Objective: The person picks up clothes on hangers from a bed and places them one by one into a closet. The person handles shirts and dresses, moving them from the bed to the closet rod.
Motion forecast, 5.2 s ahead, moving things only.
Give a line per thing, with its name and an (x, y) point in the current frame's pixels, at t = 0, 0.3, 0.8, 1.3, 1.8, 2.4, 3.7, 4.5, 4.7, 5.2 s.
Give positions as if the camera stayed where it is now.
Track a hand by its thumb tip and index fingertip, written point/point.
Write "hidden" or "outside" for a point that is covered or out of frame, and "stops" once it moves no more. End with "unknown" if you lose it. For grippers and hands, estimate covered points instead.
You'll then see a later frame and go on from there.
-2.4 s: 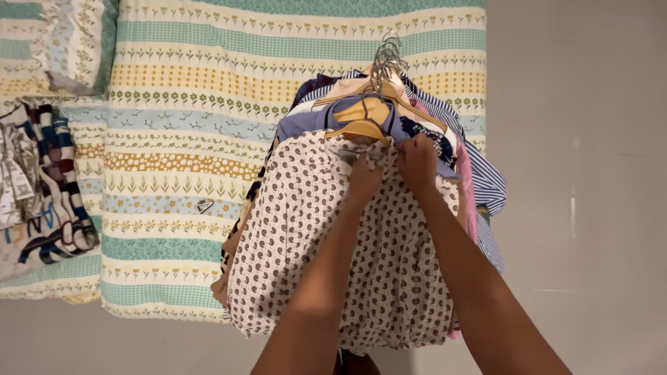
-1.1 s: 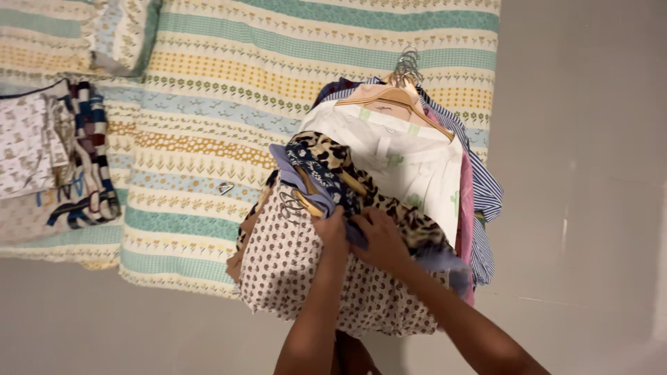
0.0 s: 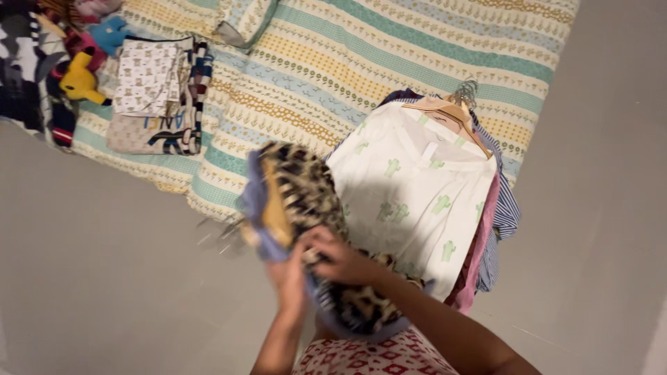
bunch of shirts on hangers with white paisley shirt: (313, 234) (200, 273) (168, 219) (253, 148) (223, 221) stops
white cactus-print shirt on hanger: (406, 203) (406, 203) (406, 203) (406, 203) (406, 197) (414, 188) outside outside outside outside
left hand: (301, 241)/(296, 232) (150, 314)/(135, 304) (231, 170)/(195, 192) (315, 114)/(286, 116) (372, 119)/(359, 101) (397, 134)/(407, 109) outside outside outside unknown
right hand: (317, 267)/(299, 246) outside/(201, 297) (259, 219)/(255, 192) (332, 152)/(335, 136) (475, 144)/(482, 134) (492, 167)/(495, 162) outside outside outside unknown

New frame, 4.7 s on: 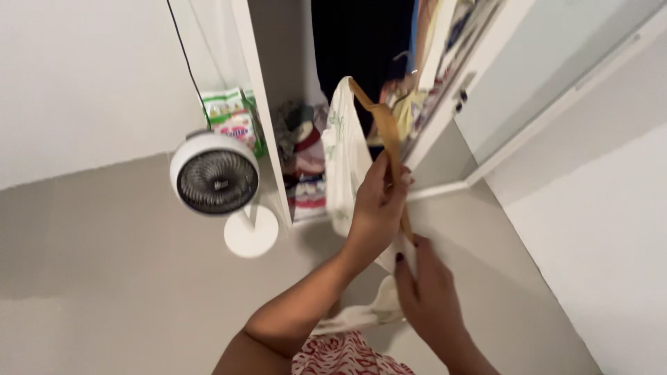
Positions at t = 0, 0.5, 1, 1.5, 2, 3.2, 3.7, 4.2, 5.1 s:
white cactus-print shirt on hanger: (360, 193) (327, 85) (338, 68) (340, 76) (325, 34) outside stops
left hand: (407, 178)/(405, 174) (379, 1)/outside outside outside outside (368, 231)/(318, 232) outside outside outside
right hand: (402, 261)/(407, 240) (370, 76)/(375, 65) outside outside outside (369, 197)/(341, 165) outside outside outside

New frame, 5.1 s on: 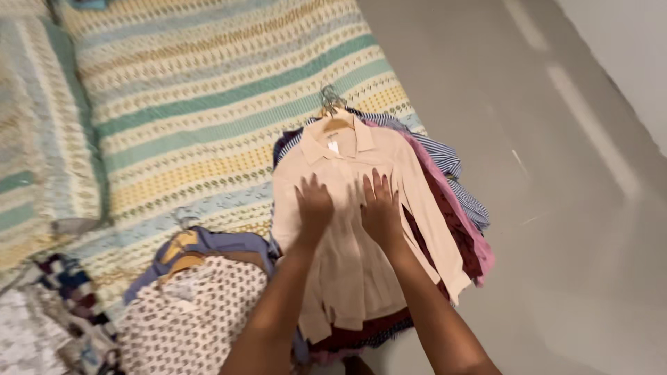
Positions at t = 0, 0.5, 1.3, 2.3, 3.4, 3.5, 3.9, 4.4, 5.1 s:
pale peach shirt on hanger: (352, 224) (349, 199) outside hidden hidden hidden hidden hidden hidden
left hand: (325, 188)/(320, 182) (305, 120)/(301, 119) outside unknown
right hand: (362, 210)/(367, 178) (366, 221)/(367, 202) outside unknown

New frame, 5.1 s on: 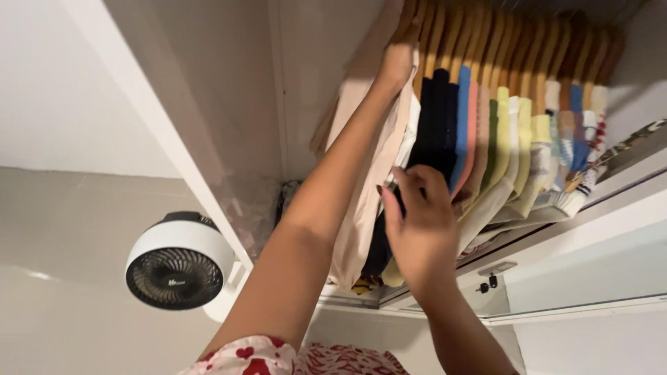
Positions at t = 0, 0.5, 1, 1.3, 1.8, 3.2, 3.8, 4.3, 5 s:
pale peach shirt on hanger: (365, 167) (328, 178) (328, 178) hidden hidden hidden hidden hidden hidden
left hand: (416, 17)/outside (306, 280)/(286, 237) outside outside unknown
right hand: (384, 192)/(399, 174) (365, 258)/(377, 214) outside outside unknown

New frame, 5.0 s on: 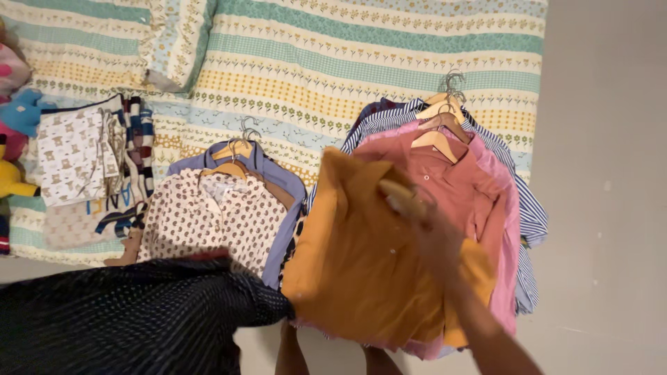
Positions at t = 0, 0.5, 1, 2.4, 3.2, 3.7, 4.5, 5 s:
maroon floral and dark striped shirts on hangers: (130, 318) (65, 281) (20, 359) (228, 208) stops
mustard yellow shirt on hanger: (375, 255) (164, 339) outside (288, 213) stops
salmon button-up shirt on hanger: (448, 193) (448, 193) (448, 193) (399, 183) (381, 257) outside hidden hidden
left hand: (172, 321)/(155, 308) outside outside (402, 153)/(396, 133) (395, 228)/(402, 214) outside outside unknown
right hand: (416, 221)/(429, 196) outside outside (431, 129)/(437, 123) (410, 226)/(434, 217) outside outside outside

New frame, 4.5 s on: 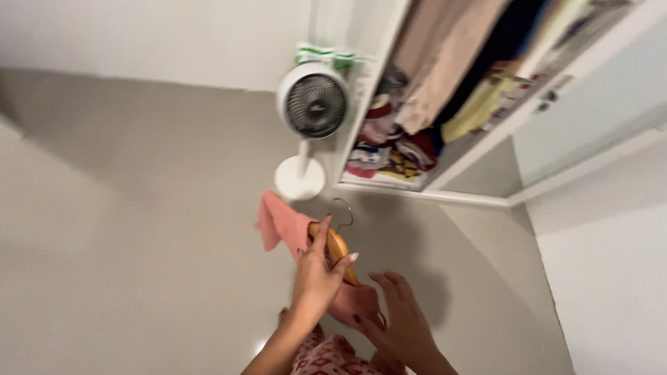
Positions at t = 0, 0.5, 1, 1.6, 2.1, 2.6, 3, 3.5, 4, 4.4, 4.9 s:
salmon button-up shirt on hanger: (318, 260) (440, 116) outside outside outside outside outside hidden hidden hidden hidden
left hand: (357, 254)/(328, 212) (475, 90)/(470, 47) outside outside outside (545, 41)/(532, 9) (470, 135)/(438, 110) (349, 335)/(296, 361) outside outside outside
right hand: (363, 318)/(376, 278) (449, 182)/(465, 172) (483, 13)/(493, 9) outside outside (552, 51)/(569, 14) (476, 127)/(477, 83) (343, 295)/(292, 284) outside outside outside

